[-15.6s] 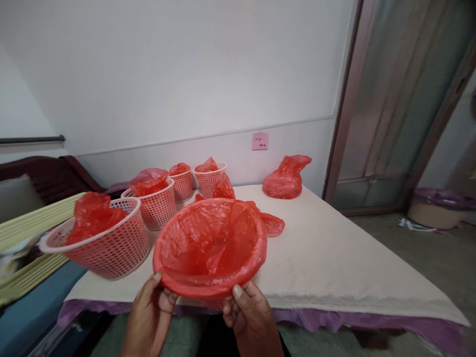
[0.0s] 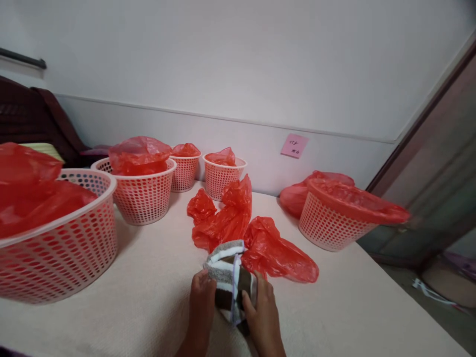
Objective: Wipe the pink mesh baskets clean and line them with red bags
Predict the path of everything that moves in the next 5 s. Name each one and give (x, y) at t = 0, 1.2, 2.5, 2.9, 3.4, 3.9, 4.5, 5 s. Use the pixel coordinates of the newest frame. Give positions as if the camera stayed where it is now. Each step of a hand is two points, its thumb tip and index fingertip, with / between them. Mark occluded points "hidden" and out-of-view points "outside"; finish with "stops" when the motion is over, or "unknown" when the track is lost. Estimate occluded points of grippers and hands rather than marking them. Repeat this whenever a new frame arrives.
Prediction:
brown, grey and white striped cloth: (230, 280) (248, 288) (256, 304) (264, 309) (252, 328) (249, 325) (253, 318) (250, 313)
left hand: (213, 276)/(208, 270) (240, 286)/(241, 281) (248, 284)/(254, 286) (247, 286)/(249, 291) (223, 275)/(230, 277) (214, 274)/(214, 270) (251, 328)/(251, 315) (251, 314)/(254, 323)
right hand: (247, 290)/(252, 269) (271, 283)/(267, 277) (266, 310)/(257, 277) (281, 282)/(271, 275) (296, 281)/(285, 277) (295, 288)/(285, 285) (291, 294)/(289, 295) (297, 299)/(291, 298)

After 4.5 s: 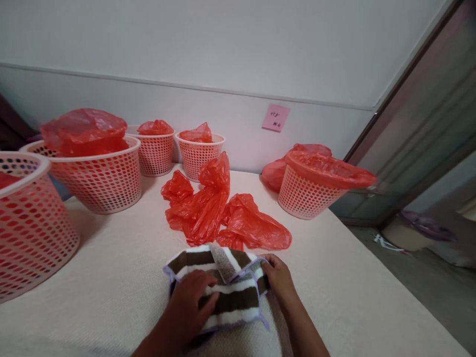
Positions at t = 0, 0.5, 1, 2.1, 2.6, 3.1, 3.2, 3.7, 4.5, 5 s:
brown, grey and white striped cloth: (221, 288) (218, 284) (208, 281) (206, 289) (245, 304) (233, 289) (229, 265) (224, 268) (241, 258) (236, 285)
left hand: (217, 297)/(218, 285) (216, 286)/(219, 293) (164, 250)/(171, 245) (178, 284)/(174, 264) unknown
right hand: (260, 261)/(258, 262) (266, 265)/(261, 265) (253, 254)/(252, 247) (232, 260)/(225, 252) (266, 281)/(251, 264) (276, 258)/(272, 249) (288, 253)/(287, 245) (277, 256)/(271, 253) (291, 265)/(287, 269) (273, 279)/(276, 296)

